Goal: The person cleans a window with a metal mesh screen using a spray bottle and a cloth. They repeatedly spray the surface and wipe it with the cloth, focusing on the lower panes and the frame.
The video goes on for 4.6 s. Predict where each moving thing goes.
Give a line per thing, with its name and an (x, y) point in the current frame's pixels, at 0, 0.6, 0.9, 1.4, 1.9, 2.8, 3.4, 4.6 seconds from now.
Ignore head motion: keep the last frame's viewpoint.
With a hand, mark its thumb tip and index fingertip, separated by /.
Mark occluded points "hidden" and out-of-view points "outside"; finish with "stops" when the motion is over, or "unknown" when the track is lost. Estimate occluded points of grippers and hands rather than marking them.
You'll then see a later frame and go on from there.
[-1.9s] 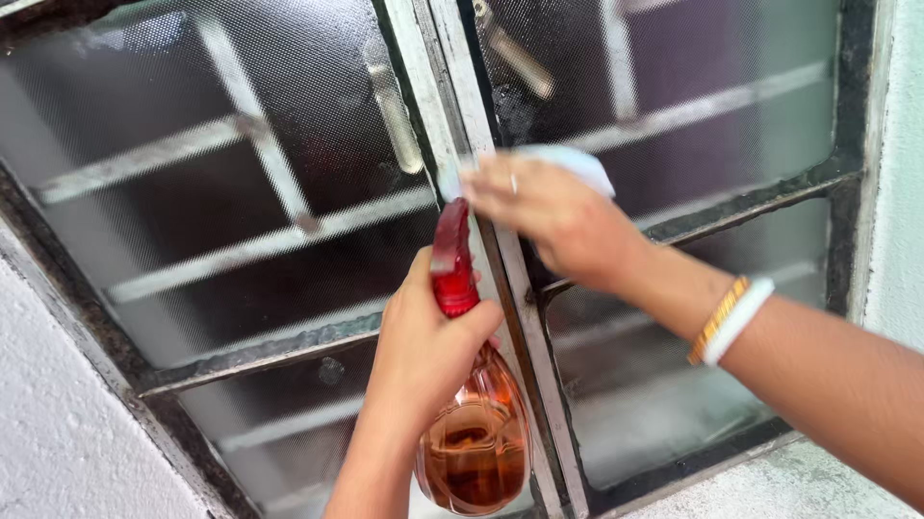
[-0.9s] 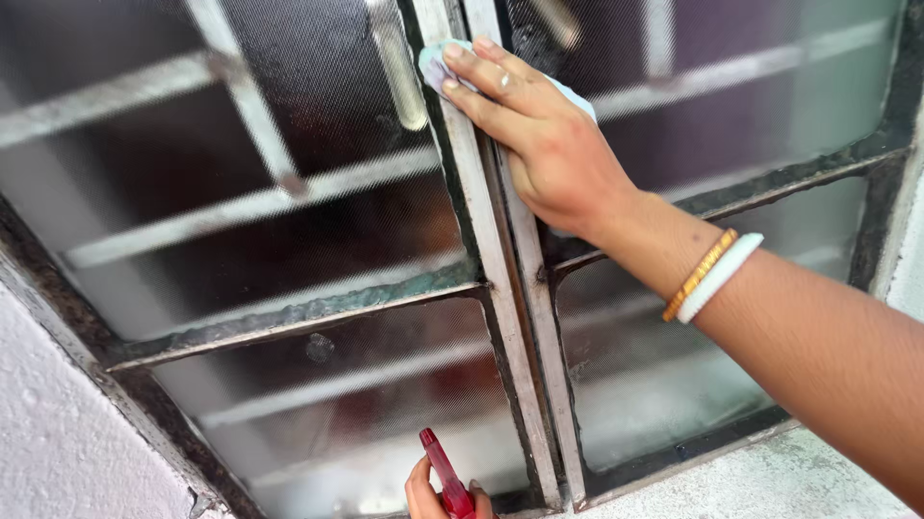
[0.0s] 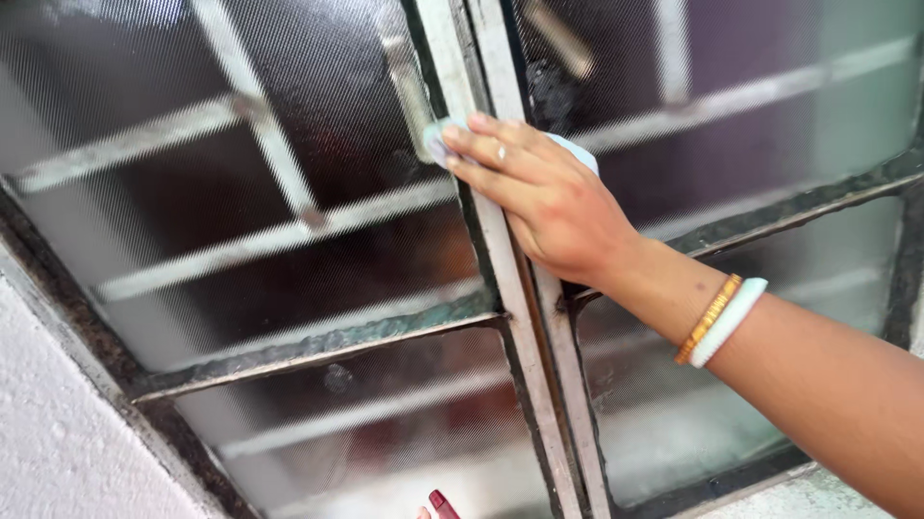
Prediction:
light blue cloth: (505, 147) (446, 221) (446, 51) (503, 202) (475, 86) (509, 182) (517, 270) (533, 313)
right hand: (493, 187)/(453, 160) (497, 258)/(459, 201) (551, 235)/(529, 177) (579, 299)/(560, 258) (587, 302)/(561, 258) (543, 241)/(545, 190) (561, 286)/(544, 267) (551, 360)/(527, 308)

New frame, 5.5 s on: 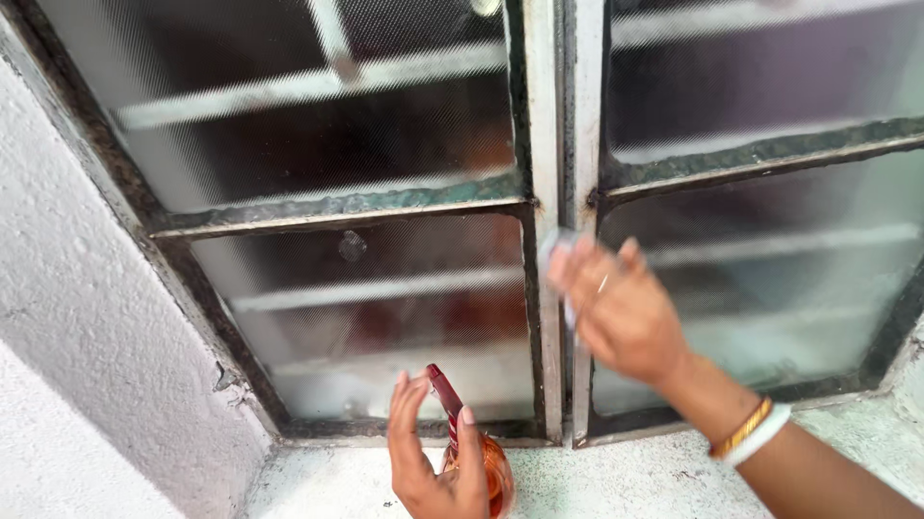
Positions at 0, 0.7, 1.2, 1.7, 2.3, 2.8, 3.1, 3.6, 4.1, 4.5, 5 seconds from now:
spray bottle with red trigger head: (468, 441) (467, 441) (509, 420) (585, 414) (579, 423) (576, 418) (562, 434) (558, 435) (569, 434) (564, 417) (577, 415)
light blue cloth: (566, 267) (534, 326) (557, 253) (549, 263) (531, 318) (536, 210) (516, 325) (499, 158) (517, 317) (609, 158) (568, 331)
left hand: (465, 409)/(428, 379) (493, 425)/(427, 384) (525, 426)/(486, 369) (590, 430)/(559, 350) (586, 451)/(555, 378) (586, 441)/(551, 382) (564, 460)/(542, 388) (561, 461)/(534, 391) (574, 462)/(550, 396) (566, 428)/(549, 389) (589, 445)/(557, 376)
right hand: (575, 304)/(552, 265) (572, 359)/(535, 329) (575, 298)/(550, 260) (568, 325)/(551, 281) (553, 365)/(532, 321) (565, 270)/(530, 232) (547, 365)/(517, 335) (538, 222)/(497, 183) (546, 358)/(520, 328) (589, 220)/(591, 160) (584, 383)/(565, 349)

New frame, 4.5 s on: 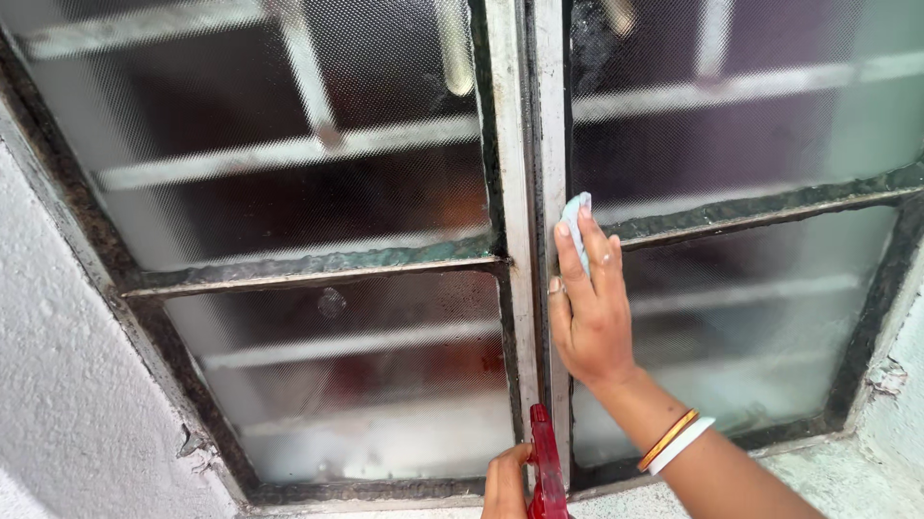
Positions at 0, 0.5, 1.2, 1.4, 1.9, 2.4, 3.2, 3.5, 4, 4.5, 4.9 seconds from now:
spray bottle with red trigger head: (546, 473) (556, 473) (543, 507) (542, 515) (560, 518) (571, 501) (540, 517) (530, 515) outside outside outside
light blue cloth: (576, 222) (546, 384) (502, 340) (503, 371) (553, 260) (544, 402) (528, 365) (519, 344) (509, 379) (524, 438) (505, 340)
left hand: (548, 484)/(530, 444) (570, 504)/(536, 432) outside/(524, 467) outside/(525, 470) outside/(541, 469) (589, 518)/(555, 449) outside/(519, 462) outside/(508, 460) outside/(504, 467) outside/(530, 490) outside/(536, 480)
right hand: (560, 278)/(559, 225) (564, 437)/(543, 402) (527, 377)/(498, 352) (525, 419)/(503, 391) (554, 317)/(541, 274) (560, 446)/(539, 405) (533, 421)/(517, 384) (547, 391)/(509, 364) (529, 411)/(501, 393) (528, 480)/(499, 454) (534, 385)/(501, 357)

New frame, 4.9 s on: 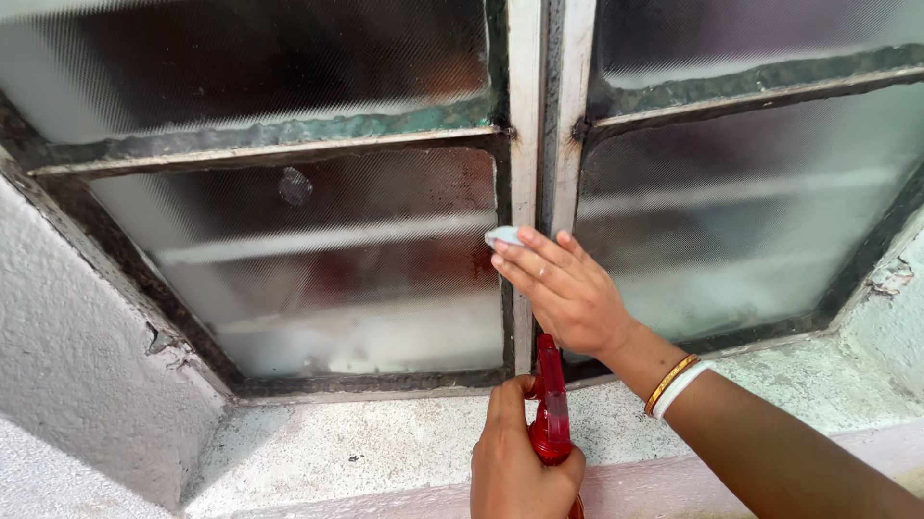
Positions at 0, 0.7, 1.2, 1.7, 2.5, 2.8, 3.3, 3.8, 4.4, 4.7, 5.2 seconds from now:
spray bottle with red trigger head: (552, 425) (539, 441) (551, 443) (546, 436) (558, 436) (562, 438) (561, 444) (552, 452) (532, 458) stops
light blue cloth: (505, 238) (535, 229) (524, 338) (516, 270) (548, 297) (542, 338) (560, 269) (549, 358) (523, 355) (560, 403) (535, 337)
left hand: (564, 448)/(533, 381) (551, 463)/(518, 391) (564, 456)/(533, 398) (557, 447)/(527, 387) (572, 450)/(540, 387) (574, 448)/(545, 402) (575, 461)/(538, 400) (563, 462)/(534, 410) (544, 468)/(512, 412) (545, 473)/(516, 434) (543, 474)/(515, 428)
right hand: (536, 287)/(500, 257) (556, 289)/(524, 261) (533, 387)/(514, 352) (543, 313)/(508, 288) (565, 345)/(542, 311) (564, 391)/(535, 348) (579, 334)/(557, 291) (578, 415)/(545, 376) (544, 392)/(511, 357) (547, 434)/(514, 405) (551, 373)/(513, 348)

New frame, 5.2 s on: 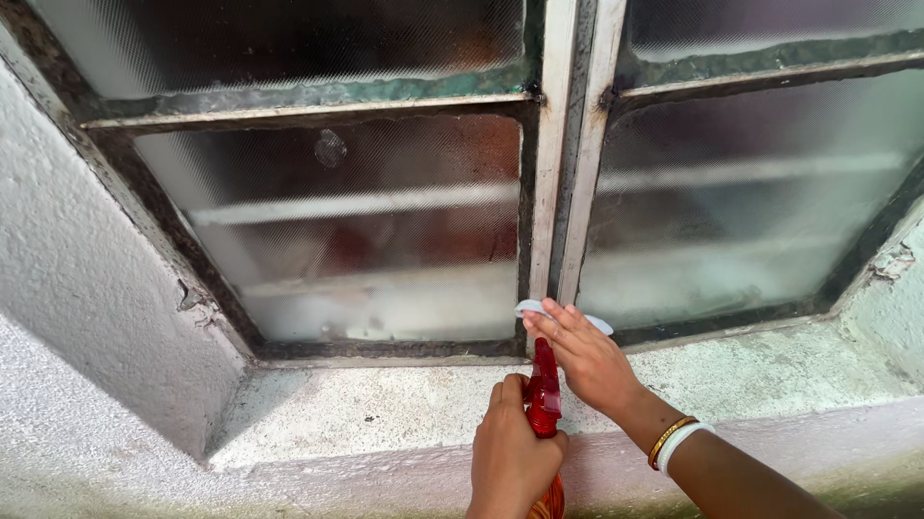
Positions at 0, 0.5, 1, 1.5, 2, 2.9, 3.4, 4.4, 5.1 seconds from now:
spray bottle with red trigger head: (544, 422) (512, 471) (506, 469) (553, 449) (547, 445) (583, 414) (546, 395) (447, 366) (431, 380)
light blue cloth: (549, 311) (538, 319) (565, 345) (557, 333) (555, 320) (556, 311) (581, 344) (534, 279) (496, 239)
left hand: (554, 435)/(529, 394) (544, 446)/(515, 404) (544, 452)/(515, 410) (565, 445)/(534, 416) (557, 440)/(527, 395) (563, 429)/(532, 365) (534, 421)/(510, 362) (468, 378)/(430, 334) (465, 379)/(430, 335)
right hand: (563, 346)/(528, 320) (554, 350)/(522, 332) (557, 384)/(533, 364) (559, 372)/(525, 348) (573, 352)/(541, 333) (576, 341)/(541, 317) (561, 371)/(527, 350) (571, 302)/(529, 276) (531, 262)/(491, 232)

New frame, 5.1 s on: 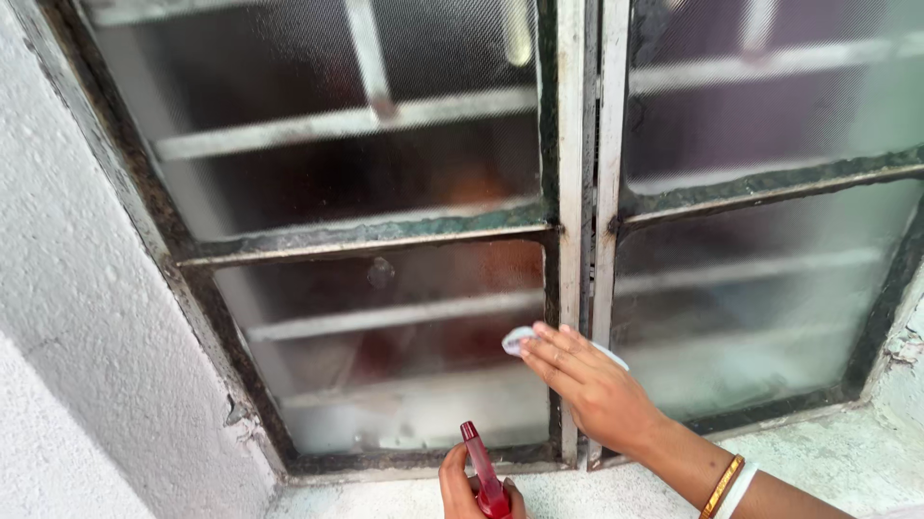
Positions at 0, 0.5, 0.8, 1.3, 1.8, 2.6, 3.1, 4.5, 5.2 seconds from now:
spray bottle with red trigger head: (488, 483) (482, 470) (478, 482) (473, 485) (455, 478) (471, 444) stops
light blue cloth: (525, 342) (513, 325) (522, 402) (511, 367) (511, 257) (523, 401) (610, 184) (581, 331) (595, 276)
left hand: (501, 486)/(463, 439) (512, 475)/(455, 422) (527, 478)/(447, 426) outside/(449, 471) (510, 517)/(443, 466) (508, 469)/(462, 442) (602, 245)/(598, 202) (588, 366)/(605, 343) (577, 308)/(586, 281)
right hand: (559, 362)/(521, 336) (543, 370)/(508, 333) (539, 429)/(505, 396) (539, 407)/(505, 375) (526, 318)/(503, 281) (549, 452)/(523, 413) (618, 433)/(610, 388) (626, 344)/(622, 324) (632, 296)/(629, 269)

